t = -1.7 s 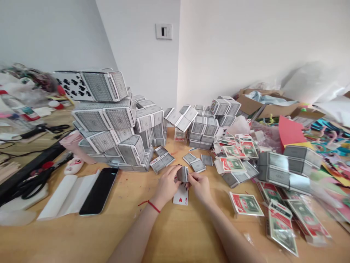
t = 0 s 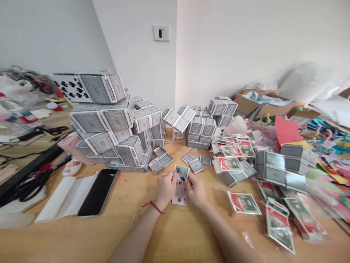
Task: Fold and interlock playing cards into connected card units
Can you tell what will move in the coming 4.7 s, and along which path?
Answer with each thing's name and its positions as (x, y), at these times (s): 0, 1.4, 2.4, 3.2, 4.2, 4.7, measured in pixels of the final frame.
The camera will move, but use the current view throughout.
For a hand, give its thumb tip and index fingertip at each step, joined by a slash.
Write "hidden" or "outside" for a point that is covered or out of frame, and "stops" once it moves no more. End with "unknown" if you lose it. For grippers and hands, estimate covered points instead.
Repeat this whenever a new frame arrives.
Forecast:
folded grey card unit: (182, 172) (201, 156) stops
two of hearts card: (179, 192) (181, 179) (185, 173) (184, 173) (170, 179) (169, 180)
ace of hearts card: hidden hidden (175, 169) (177, 174) stops
left hand: (176, 174)/(176, 182) (173, 175)/(179, 170) (176, 175)/(173, 165) (173, 171)/(173, 172) (173, 172)/(175, 170) (173, 172)/(175, 169)
right hand: (183, 180)/(184, 184) (189, 172)/(191, 177) (186, 173)/(183, 174) (184, 175)/(184, 182) (185, 175)/(182, 178) (185, 174)/(183, 179)

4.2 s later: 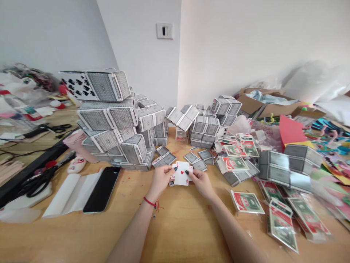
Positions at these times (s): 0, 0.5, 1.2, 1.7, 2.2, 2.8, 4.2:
two of hearts card: (173, 178) (173, 178) (192, 172) hidden hidden hidden hidden
left hand: (176, 170)/(178, 168) (176, 170)/(179, 168) (178, 172)/(181, 171) (180, 172)/(181, 172) (178, 171)/(176, 175) (175, 169)/(176, 173) (181, 174)/(182, 175)

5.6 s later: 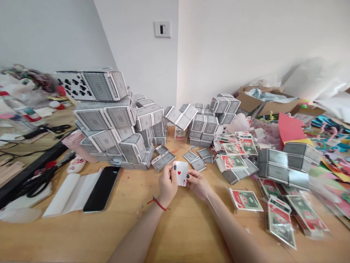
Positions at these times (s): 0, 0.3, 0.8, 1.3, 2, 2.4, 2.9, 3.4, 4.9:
left hand: (174, 170)/(175, 170) (177, 172)/(179, 171) (179, 173)/(181, 166) (178, 171)/(180, 169) (181, 172)/(182, 171) (181, 173)/(180, 162) (183, 171)/(181, 172) (180, 172)/(181, 173) (180, 171)/(180, 169)

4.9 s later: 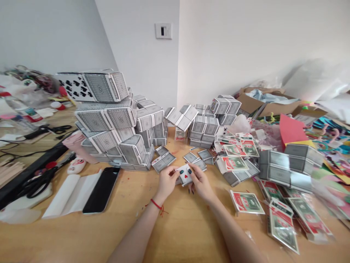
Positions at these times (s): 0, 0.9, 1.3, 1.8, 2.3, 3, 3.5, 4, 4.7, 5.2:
left hand: (180, 172)/(181, 171) (178, 174)/(180, 172) (177, 176)/(180, 177) (175, 177)/(179, 177) (185, 174)/(185, 173) (179, 173)/(181, 181) (181, 173)/(182, 164) (177, 170)/(180, 165) stops
right hand: (190, 172)/(187, 169) (189, 173)/(187, 171) (189, 174)/(189, 174) (186, 176)/(182, 180) (187, 174)/(183, 176) (186, 178)/(185, 182) (187, 175)/(186, 167) (188, 176)/(185, 173) (191, 171)/(189, 169) (195, 168)/(192, 164)

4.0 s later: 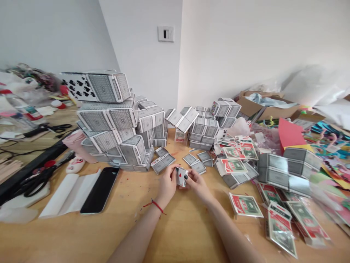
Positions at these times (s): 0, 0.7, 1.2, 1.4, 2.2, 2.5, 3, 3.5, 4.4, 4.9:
ace of hearts card: (181, 177) (184, 175) (188, 171) (187, 173) (185, 175) (185, 176) (186, 178) (191, 172) (186, 175) (184, 172)
left hand: (176, 171)/(179, 166) (176, 172)/(179, 167) (180, 174)/(179, 169) (185, 181)/(184, 183) (181, 183)/(183, 185) (181, 184)/(183, 186) (183, 185)/(184, 188) (186, 177)/(184, 181) (187, 187)/(186, 169) (182, 180)/(184, 165)
right hand: (187, 177)/(184, 174) (191, 172)/(188, 171) (194, 169)/(191, 165) (191, 172)/(189, 166) (188, 175)/(187, 168) (186, 176)/(185, 169) (187, 176)/(186, 171) (188, 177)/(195, 164) (189, 178)/(190, 164) (190, 174)/(185, 171)

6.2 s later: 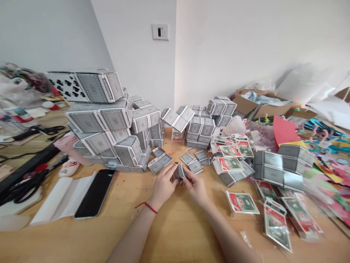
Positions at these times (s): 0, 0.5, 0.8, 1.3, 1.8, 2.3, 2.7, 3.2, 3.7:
ace of hearts card: (180, 172) (182, 171) (181, 170) (177, 177) (183, 169) (192, 165) stops
grey-backed playing card: hidden hidden hidden hidden hidden (175, 176) (172, 172) (183, 182) (178, 177)
left hand: (175, 179)/(179, 165) (179, 180)/(181, 163) (179, 175)/(179, 166) (172, 168)/(172, 182) (178, 174)/(177, 181) (179, 183)/(177, 173) (173, 170)/(175, 174) (185, 179)/(186, 176) (180, 175)/(181, 175)
right hand: (182, 180)/(181, 167) (186, 174)/(185, 173) (185, 175)/(186, 176) (179, 180)/(180, 182) (187, 173)/(187, 175) (196, 167)/(197, 172) stops

